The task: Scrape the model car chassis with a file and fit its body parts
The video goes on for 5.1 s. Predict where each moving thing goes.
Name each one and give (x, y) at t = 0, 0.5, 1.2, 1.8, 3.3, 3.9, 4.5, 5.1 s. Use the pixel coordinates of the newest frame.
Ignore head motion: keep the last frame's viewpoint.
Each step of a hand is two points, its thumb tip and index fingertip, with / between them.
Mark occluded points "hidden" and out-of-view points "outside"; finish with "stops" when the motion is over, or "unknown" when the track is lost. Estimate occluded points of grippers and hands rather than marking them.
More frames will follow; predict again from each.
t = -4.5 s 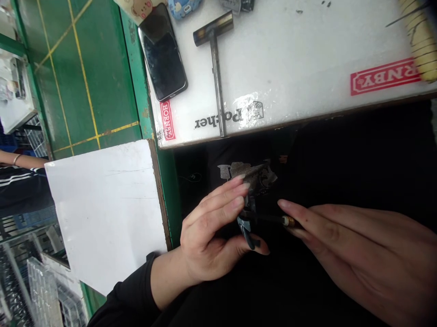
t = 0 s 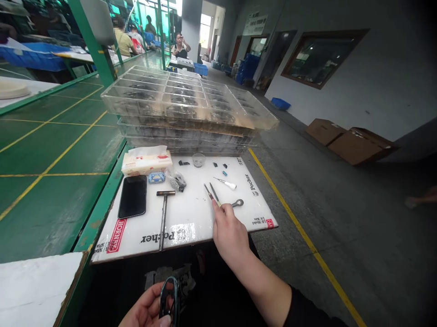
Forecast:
blue-grey model car body: hidden (173, 299) (177, 308) (176, 314) (171, 307) (172, 310) (175, 310) (173, 307)
right hand: (219, 220)/(211, 203) (193, 277)/(190, 274) (179, 290)/(188, 302) (178, 289)/(194, 306) (185, 292)/(181, 306) (178, 301)/(177, 305) (178, 298)/(184, 307) (179, 312)/(188, 310)

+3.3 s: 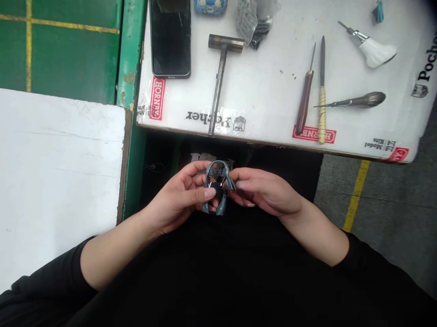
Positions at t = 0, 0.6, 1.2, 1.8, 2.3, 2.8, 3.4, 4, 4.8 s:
left hand: (218, 193)/(217, 169) (218, 194)/(220, 171) (221, 199)/(221, 171) (221, 197)/(217, 169) (220, 195)/(217, 169) (219, 199)/(221, 172) (224, 200)/(219, 184) (223, 204)/(213, 189) (225, 205)/(214, 180)
right hand: (235, 183)/(225, 190) (227, 189)/(221, 187) (226, 186)/(228, 191) (226, 196)/(231, 194) (227, 191)/(235, 196) (225, 191)/(232, 196) (228, 182)/(233, 187) (227, 198)/(230, 198) (235, 187)/(238, 192)

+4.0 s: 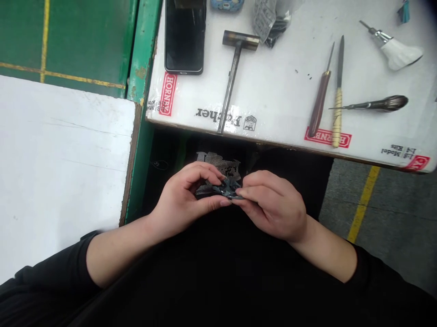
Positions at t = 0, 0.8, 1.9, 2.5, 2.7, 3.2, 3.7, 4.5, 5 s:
left hand: (230, 204)/(220, 188) (232, 206)/(222, 180) (227, 184)/(218, 182) (230, 191)/(227, 182) (230, 191)/(226, 179) (226, 188)/(222, 175) (226, 189)/(222, 175) (223, 179)/(221, 173) (224, 180)/(223, 176)
right hand: (235, 198)/(238, 198) (244, 188)/(247, 193) (233, 170)/(244, 187) stops

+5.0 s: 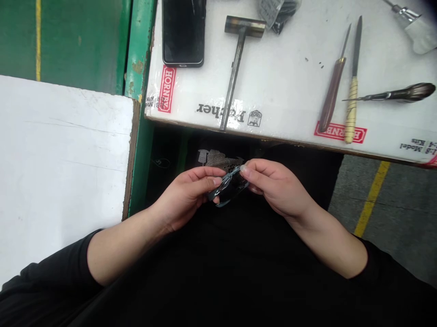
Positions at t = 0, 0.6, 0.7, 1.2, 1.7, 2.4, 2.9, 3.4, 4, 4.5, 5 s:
blue-grey model car body: (228, 185) (231, 182) (231, 183) (232, 186) (231, 184) (229, 183) (227, 186) (233, 193) (235, 188) (232, 180) (229, 180)
left hand: (227, 179)/(226, 175) (235, 199)/(229, 171) (235, 201)/(230, 172) (237, 203)/(230, 177) (234, 198)/(231, 176) (226, 177)/(227, 170) (225, 178)/(224, 173) (237, 205)/(235, 181) (235, 198)/(231, 178) (231, 193)/(224, 172) (228, 185)/(223, 173)
right hand: (239, 167)/(248, 185) (230, 172)/(233, 174) (227, 175)/(232, 176) (225, 180)/(237, 181) (233, 172)/(240, 181) (234, 168)/(245, 184) (234, 172)/(243, 186) (235, 170)/(240, 188) (237, 167)/(237, 177) (238, 163)/(249, 180) (235, 167)/(247, 183)

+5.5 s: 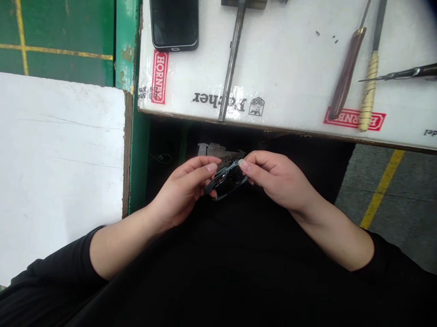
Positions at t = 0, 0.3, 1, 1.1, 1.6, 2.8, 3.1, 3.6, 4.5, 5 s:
blue-grey model car body: (227, 179) (226, 180) (229, 180) (230, 180) (231, 189) (228, 183) (228, 183) (226, 182) stops
left hand: (223, 168)/(220, 164) (222, 169)/(219, 164) (225, 174)/(225, 169) (227, 176)/(227, 171) (236, 197)/(230, 177) (232, 187)/(225, 169) (231, 186)/(226, 170) (230, 184)/(225, 168) stops
right hand: (235, 164)/(247, 179) (234, 166)/(245, 180) (236, 162)/(245, 176) (235, 162)/(246, 177) (231, 170)/(237, 177) (235, 184)/(234, 173) (236, 184)/(233, 175) (235, 180)/(233, 176) (237, 176)/(239, 181) (239, 177)/(241, 183)

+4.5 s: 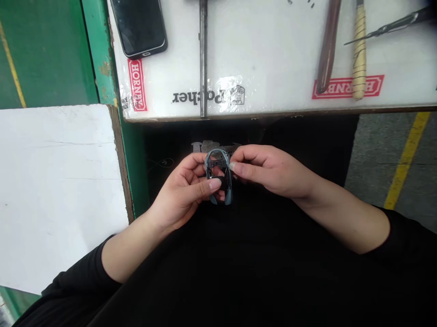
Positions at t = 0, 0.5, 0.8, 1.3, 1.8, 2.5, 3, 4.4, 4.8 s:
blue-grey model car body: (218, 177) (218, 174) (214, 170) (214, 168) (215, 170) (215, 170) (214, 170) (220, 176) (219, 177)
right hand: (225, 171)/(232, 176) (227, 171)/(234, 176) (222, 183)/(233, 176) (221, 181)/(233, 174) (222, 181)/(231, 176) (224, 180)/(233, 176) (225, 180)/(232, 176) (223, 175)/(230, 174) (223, 177)/(235, 177)

